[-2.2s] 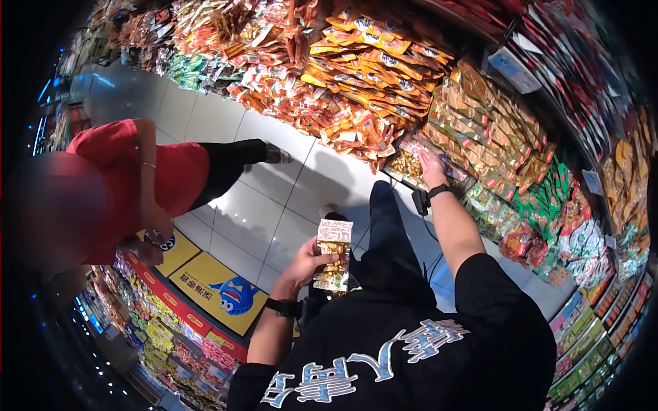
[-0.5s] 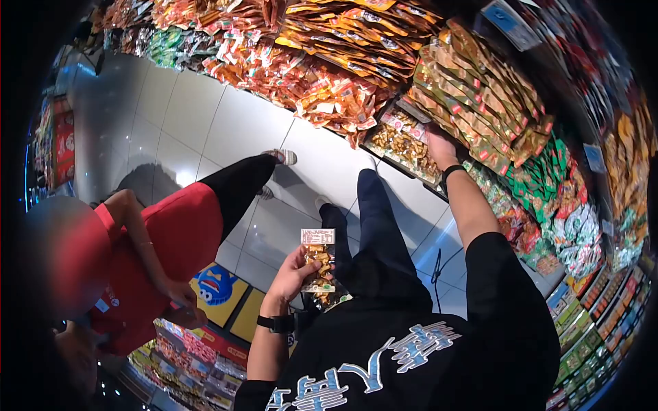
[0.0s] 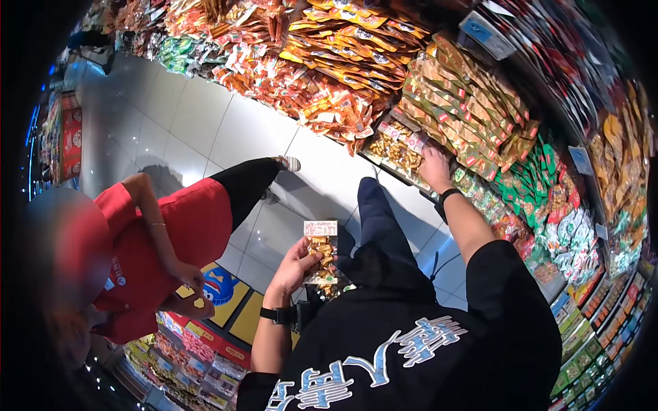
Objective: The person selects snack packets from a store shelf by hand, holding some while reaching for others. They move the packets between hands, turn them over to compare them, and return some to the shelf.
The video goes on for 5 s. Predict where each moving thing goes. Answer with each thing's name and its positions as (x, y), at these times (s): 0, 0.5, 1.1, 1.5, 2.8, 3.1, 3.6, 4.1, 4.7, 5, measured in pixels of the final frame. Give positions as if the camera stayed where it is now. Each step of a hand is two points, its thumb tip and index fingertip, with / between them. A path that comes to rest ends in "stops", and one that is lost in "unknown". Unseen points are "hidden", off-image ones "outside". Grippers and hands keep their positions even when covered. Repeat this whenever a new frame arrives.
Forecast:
clear packet of golden snacks: (321, 252) (328, 274) (318, 334) (314, 342) (410, 145) (415, 146) hidden hidden hidden hidden
clear packet of golden snacks: (329, 286) (324, 308) (293, 341) (308, 354) (307, 272) (304, 254) (310, 247) (335, 238) (428, 147) (430, 148)
left hand: (321, 255)/(325, 239) (326, 285)/(334, 266) (295, 333)/(301, 320) (312, 349)/(326, 341) (300, 255)/(304, 244) (292, 238)/(295, 223) (294, 225)/(304, 214) (323, 226)/(332, 207) (319, 253)/(323, 241) (318, 258)/(322, 249)
right hand: (427, 161)/(425, 152) (361, 255)/(361, 247) (322, 331)/(324, 321) (317, 346)/(320, 328) (423, 130)/(415, 127) (422, 139)/(416, 141) (322, 241)/(323, 236) (345, 240)/(350, 234) (432, 145)/(434, 140) (434, 140)/(439, 137)

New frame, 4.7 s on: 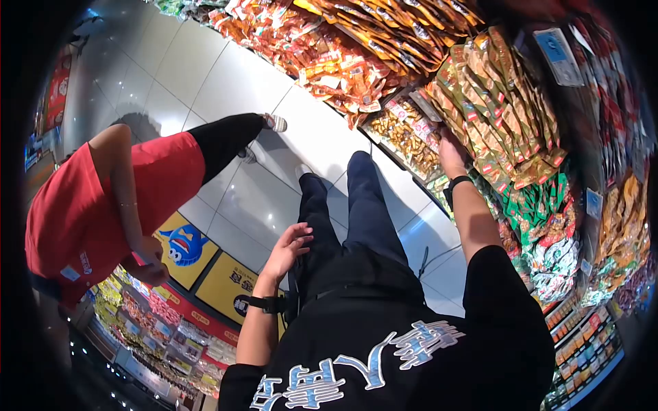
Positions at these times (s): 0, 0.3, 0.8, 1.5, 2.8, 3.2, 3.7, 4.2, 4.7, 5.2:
clear packet of golden snacks: hidden hidden hidden hidden outside outside hidden outside (177, 25) (388, 175)
clear packet of golden snacks: hidden hidden hidden hidden hidden hidden hidden outside (150, 10) (192, 47)
clear packet of golden snacks: hidden hidden hidden hidden hidden hidden hidden hidden outside (173, 12)
left hand: (302, 238)/(307, 224) (300, 244)/(305, 232) (252, 276)/(256, 262) (198, 250)/(205, 238) (105, 29)/(115, 24) (109, 10)/(119, 6) unknown
right hand: (442, 137)/(443, 131) (444, 131)/(448, 129) (391, 206)/(394, 202) (342, 182)/(341, 181) outside outside unknown

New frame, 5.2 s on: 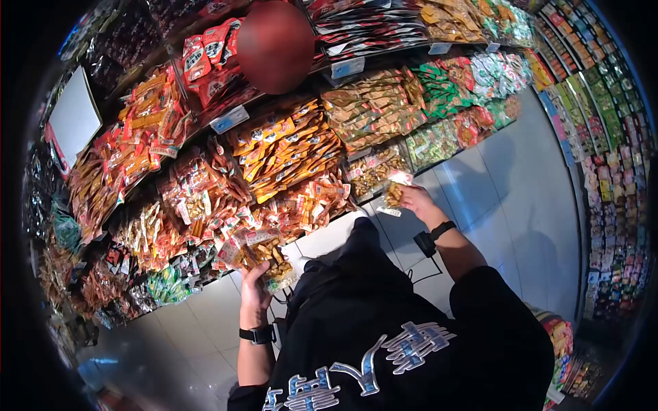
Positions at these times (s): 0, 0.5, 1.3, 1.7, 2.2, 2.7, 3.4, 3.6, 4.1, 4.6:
clear packet of golden snacks: (394, 193) (406, 155) hidden hidden hidden hidden hidden hidden hidden hidden
clear packet of golden snacks: (270, 257) (350, 226) (377, 202) (393, 193) (401, 152) (397, 153) hidden hidden hidden hidden
clear packet of golden snacks: hidden (324, 218) (355, 197) (376, 192) (361, 222) (358, 223) (378, 195) (361, 172) (358, 166) hidden
clear packet of golden snacks: (237, 257) (318, 229) (346, 202) hidden hidden hidden (363, 219) (352, 240) (342, 278) (342, 257)
left hand: (266, 264)/(265, 247) (349, 229)/(340, 221) (378, 204)/(366, 196) (392, 199)/(382, 189) (376, 223)/(367, 217) (373, 224)/(364, 216) (381, 219)/(377, 218) (369, 237)/(366, 236) (357, 272)/(353, 266) (357, 257)/(353, 245)
right hand: (399, 187)/(398, 187) (399, 154)/(399, 154) (388, 164)/(381, 172) (397, 180)/(395, 177) (393, 150)/(392, 147) (387, 148)/(388, 146) (376, 185)/(366, 181) (365, 170)/(361, 164) (352, 163)/(355, 158) (362, 181)/(359, 180)

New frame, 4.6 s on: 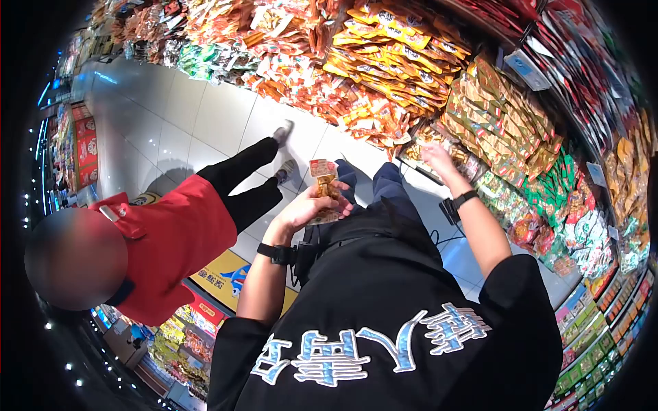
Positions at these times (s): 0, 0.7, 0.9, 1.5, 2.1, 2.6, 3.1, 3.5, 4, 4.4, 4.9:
clear packet of golden snacks: (326, 189) (340, 218) (320, 234) (289, 261) (284, 271) (285, 270) (319, 256) (463, 200) (455, 157) (461, 163) hidden
left hand: (335, 204)/(347, 191) (337, 232)/(347, 223) (316, 246)/(324, 240) (282, 271)/(292, 260) (276, 276)/(286, 267) (279, 275)/(287, 262) (292, 262)/(299, 251) (308, 239)/(314, 231) (333, 238)/(336, 232) (322, 230)/(326, 224) (239, 219)/(246, 212)
right hand: (422, 152)/(422, 148) (365, 214)/(361, 210) (345, 234)/(343, 229) (307, 262)/(305, 255) (295, 275)/(298, 272) (293, 280)/(302, 279) (334, 267)/(333, 258) (447, 208)/(448, 206) (455, 151)/(455, 153) (462, 156)/(462, 157) (376, 214)/(379, 215)

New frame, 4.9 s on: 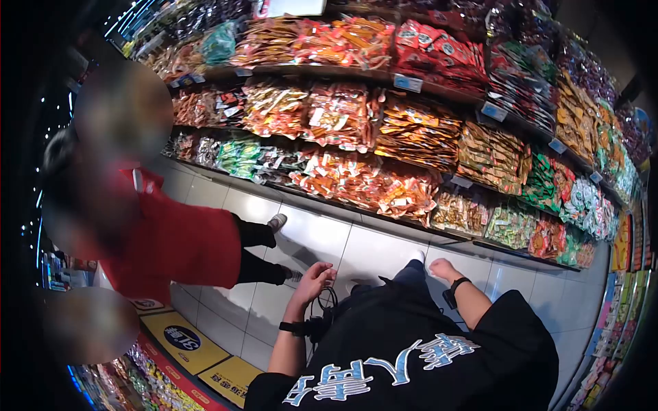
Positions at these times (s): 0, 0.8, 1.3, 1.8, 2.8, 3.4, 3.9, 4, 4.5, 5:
bunch of red-labelled snack packets: hidden (328, 125) (328, 125) (325, 126) (293, 126) (246, 133) (246, 133) (246, 133) (246, 129) (248, 121)
left hand: (329, 270)/(332, 266) (266, 221)/(270, 220) (278, 157)/(282, 159) (284, 135)/(288, 137) (288, 114)/(295, 113) (243, 127)/(245, 124) (241, 126)/(243, 124) (241, 126)/(244, 124) (240, 122)/(244, 120) (241, 112)/(245, 111)
right hand: (429, 267)/(430, 270) (331, 126)/(333, 117) (331, 117)/(331, 107) (322, 125)/(329, 111) (293, 122)/(301, 127) (246, 96)/(255, 82) (251, 92)/(258, 84) (251, 90)/(259, 86) (257, 87)/(261, 81) (252, 78)/(247, 74)

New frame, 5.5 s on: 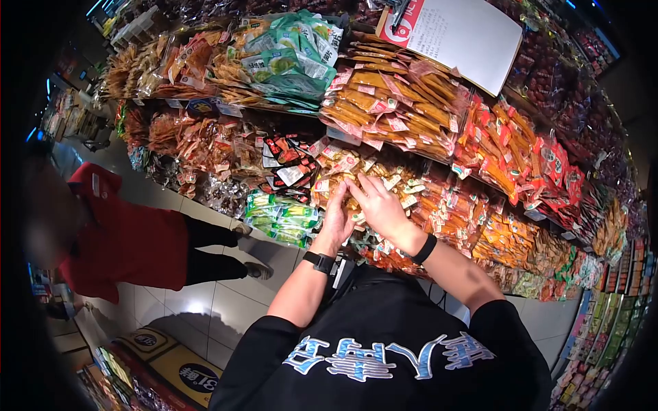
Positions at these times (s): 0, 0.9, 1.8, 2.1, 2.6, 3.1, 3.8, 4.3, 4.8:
clear packet of golden snacks: (344, 175) (410, 233) (448, 302) (436, 325) (501, 315) (515, 278) hidden hidden hidden
clear packet of golden snacks: hidden hidden hidden hidden (480, 326) (503, 323) (498, 351) (501, 324) (500, 267)
bunch of red-labelled snack packets: (340, 197) (397, 243) (433, 307) (418, 323) (474, 327) (500, 322) (493, 350) (471, 368) (476, 348)
left hand: (341, 184)/(352, 181) (419, 243)/(415, 224) (450, 310)/(445, 293) (428, 329)/(423, 314) (482, 328)/(479, 320) (505, 325)/(501, 318) (499, 354)/(496, 345) (477, 369)/(474, 360) (480, 344)/(474, 339)
right hand: (365, 200)/(351, 178) (425, 217)/(423, 219) (461, 301)/(454, 297) (453, 326)/(445, 322) (507, 318)/(504, 315) (522, 268)/(521, 267) (508, 344)/(501, 344) (505, 325)/(504, 325) (501, 259)/(499, 256)

